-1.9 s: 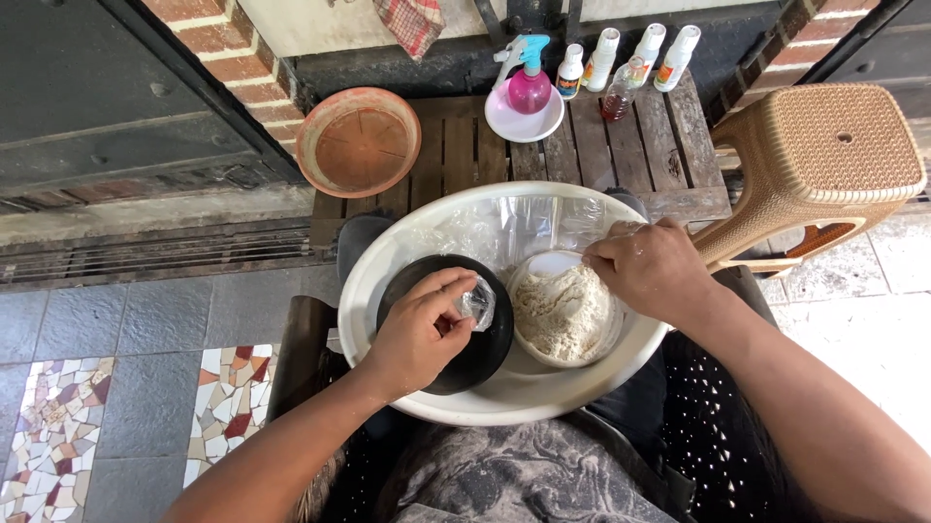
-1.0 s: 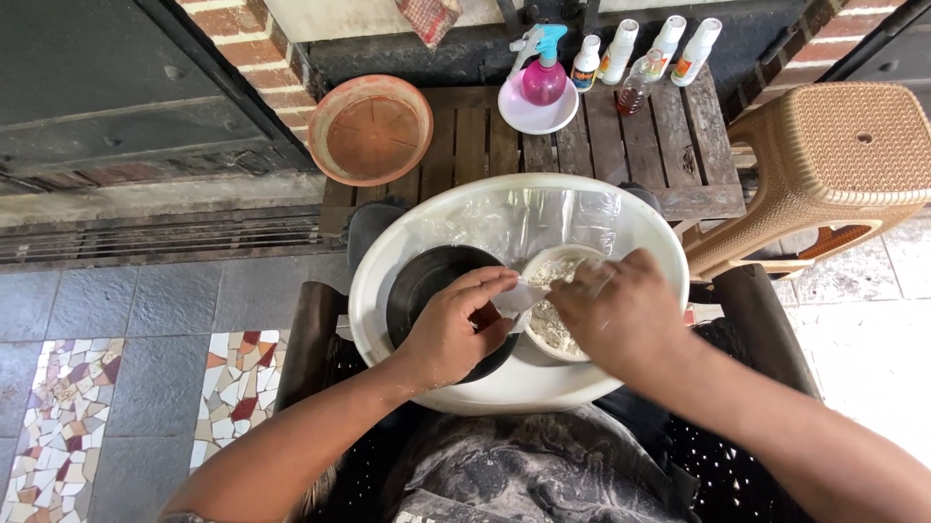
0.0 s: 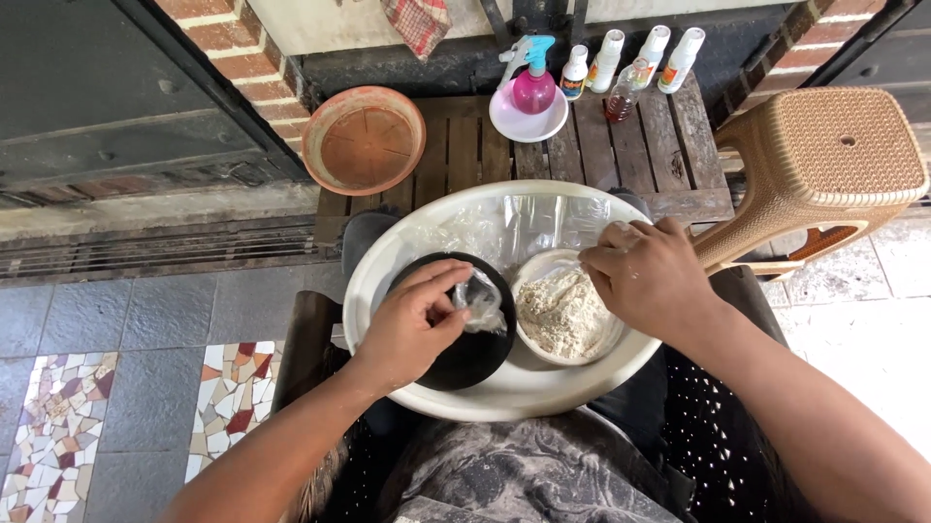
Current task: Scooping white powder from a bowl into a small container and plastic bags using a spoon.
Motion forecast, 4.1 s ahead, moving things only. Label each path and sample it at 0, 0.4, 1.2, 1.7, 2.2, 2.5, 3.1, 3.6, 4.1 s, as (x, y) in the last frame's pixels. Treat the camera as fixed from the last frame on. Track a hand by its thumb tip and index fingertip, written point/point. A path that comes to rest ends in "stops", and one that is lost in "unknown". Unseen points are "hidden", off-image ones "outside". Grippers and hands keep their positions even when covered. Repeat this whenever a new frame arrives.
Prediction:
right hand: (591, 259)/(596, 265) (591, 259)/(593, 265) (592, 264)/(605, 276) (597, 266)/(613, 278) (595, 262)/(614, 279) (593, 263)/(612, 277) (586, 266)/(599, 278) (590, 261)/(608, 274) (592, 261)/(609, 272)

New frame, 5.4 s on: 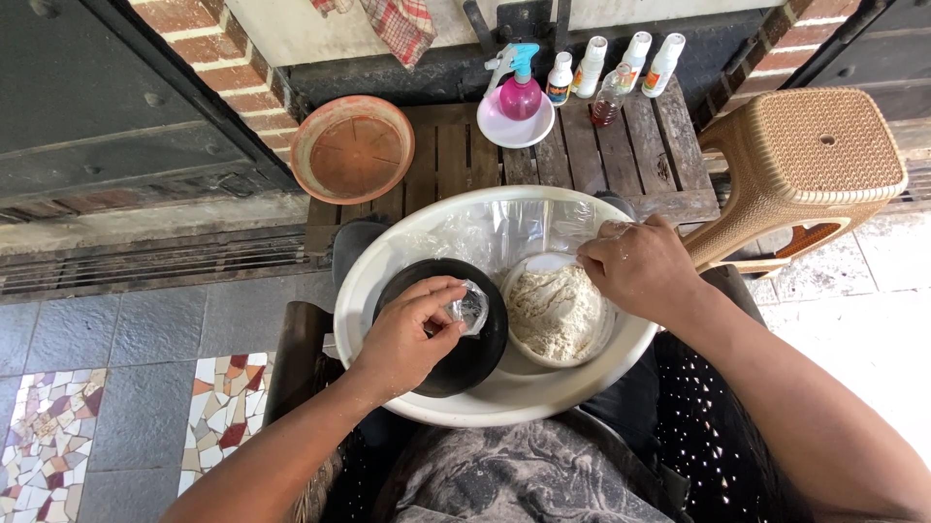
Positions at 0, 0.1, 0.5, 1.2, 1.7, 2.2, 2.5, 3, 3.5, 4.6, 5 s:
translucent white plastic spoon: (566, 261) (567, 262) (567, 261) (567, 259) (571, 261) (526, 301) (509, 309) (560, 267) (562, 266) stops
small clear plastic bag: (468, 308) (469, 308) (470, 309) (470, 309) (478, 310) (491, 316) (490, 315) (462, 305) (460, 306) (466, 308) (471, 309)
left hand: (456, 327)/(463, 293) (457, 326)/(463, 291) (458, 327)/(465, 293) (462, 326)/(467, 292) (468, 326)/(474, 290) (490, 333)/(494, 292) (486, 334)/(491, 293) (443, 320)/(449, 286) (449, 324)/(452, 287) (457, 327)/(460, 291) (461, 329)/(465, 292)
right hand: (589, 260)/(606, 274) (590, 259)/(606, 274) (586, 259)/(601, 269) (590, 260)/(602, 270) (599, 258)/(597, 264) (547, 306)/(553, 309) (531, 316)/(534, 321) (575, 261)/(580, 269) (578, 263)/(590, 272) (591, 259)/(598, 267) (587, 257)/(593, 265)

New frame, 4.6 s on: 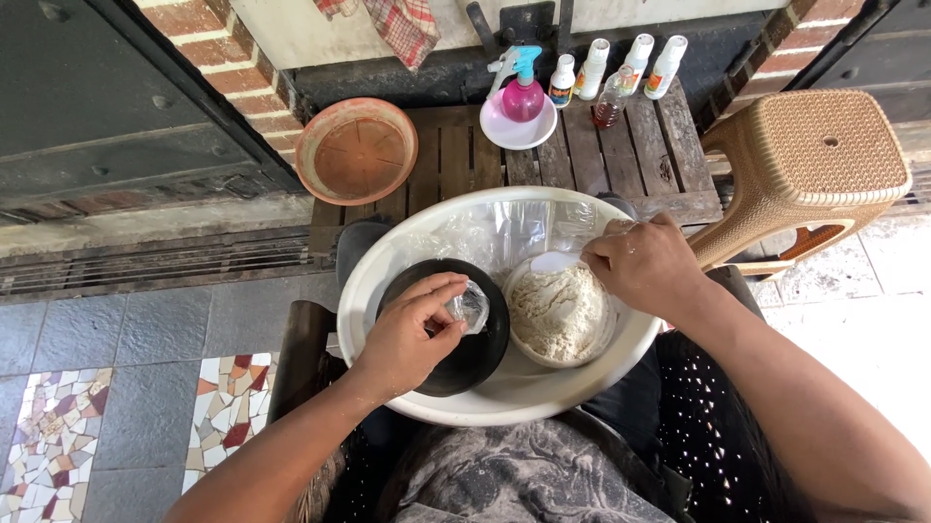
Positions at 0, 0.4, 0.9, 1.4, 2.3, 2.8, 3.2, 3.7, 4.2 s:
translucent white plastic spoon: (569, 260) (568, 261) (568, 261) (570, 263) (506, 311) (569, 264) (576, 268) stops
small clear plastic bag: (468, 307) (473, 308) (474, 308) (479, 309) (491, 315) (454, 301) (455, 297) (472, 306) (454, 300)
left hand: (460, 326)/(463, 290) (463, 328)/(468, 291) (465, 327)/(470, 291) (472, 328)/(476, 291) (493, 336)/(497, 294) (432, 313)/(441, 283) (437, 312)/(440, 274) (457, 327)/(458, 281) (394, 273)/(373, 235)
right hand: (593, 258)/(600, 267) (589, 257)/(596, 265) (590, 260)/(592, 265) (597, 258)/(593, 258) (529, 322)/(528, 322) (592, 263)/(596, 269) (591, 270)/(596, 271) (476, 315)/(476, 314) (471, 304)/(466, 309)

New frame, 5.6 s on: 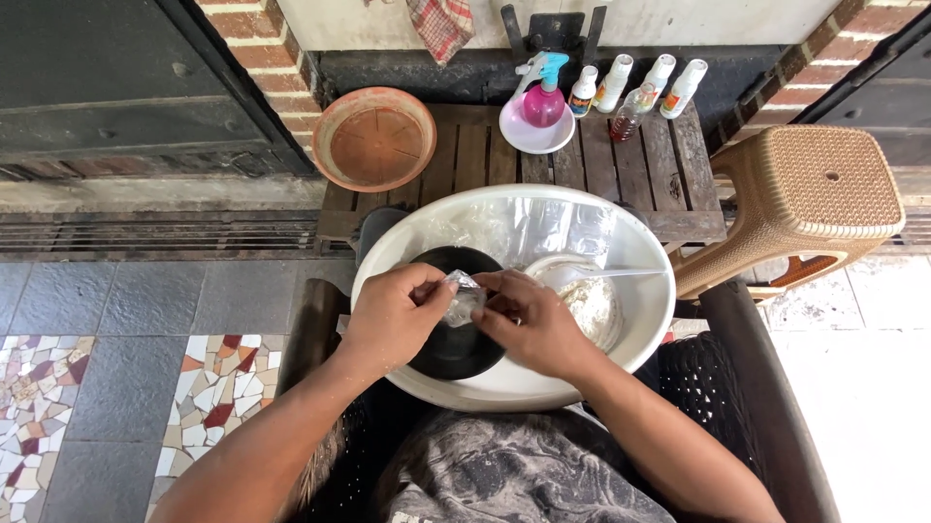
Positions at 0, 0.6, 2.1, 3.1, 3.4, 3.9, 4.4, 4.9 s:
left hand: (450, 288)/(449, 290) (454, 301)/(463, 298) (444, 304)/(439, 288) (451, 303)/(443, 308) (451, 288)/(439, 294) (467, 299)/(451, 301) (463, 289)/(444, 284) (440, 302)/(454, 313)
right hand: (479, 316)/(476, 282) (491, 278)/(484, 265) (477, 322)/(456, 294) (494, 293)/(496, 287) (493, 291)/(494, 292) (499, 291)/(497, 282) (487, 301)/(490, 288) (477, 325)/(486, 318)

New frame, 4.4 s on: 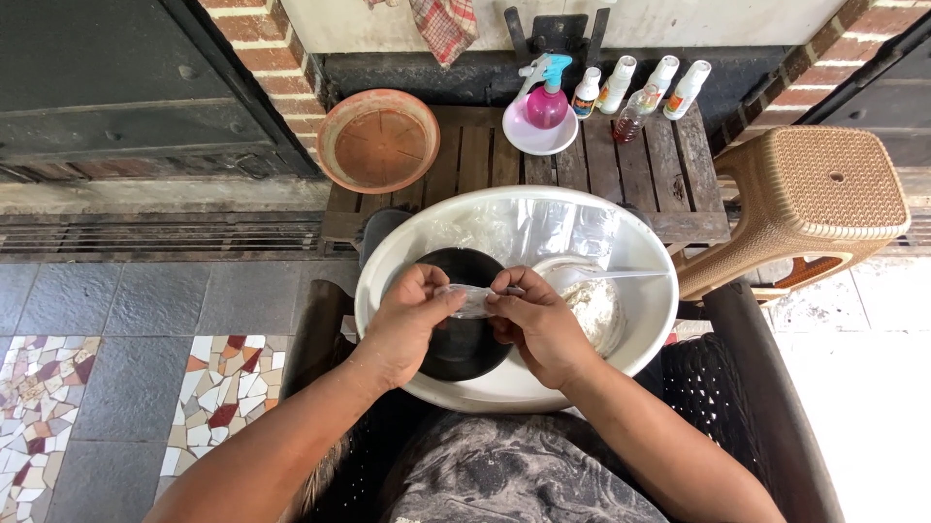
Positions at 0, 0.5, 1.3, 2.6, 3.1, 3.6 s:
left hand: (465, 289)/(447, 284) (443, 302)/(457, 313) (433, 317)/(430, 329) (458, 298)/(459, 288) (452, 298)/(455, 286) (453, 291)/(453, 275)
right hand: (489, 301)/(492, 288) (479, 325)/(489, 318) (499, 307)/(510, 315) (600, 279)/(596, 257) (604, 279)/(599, 261) (625, 273)/(609, 266)

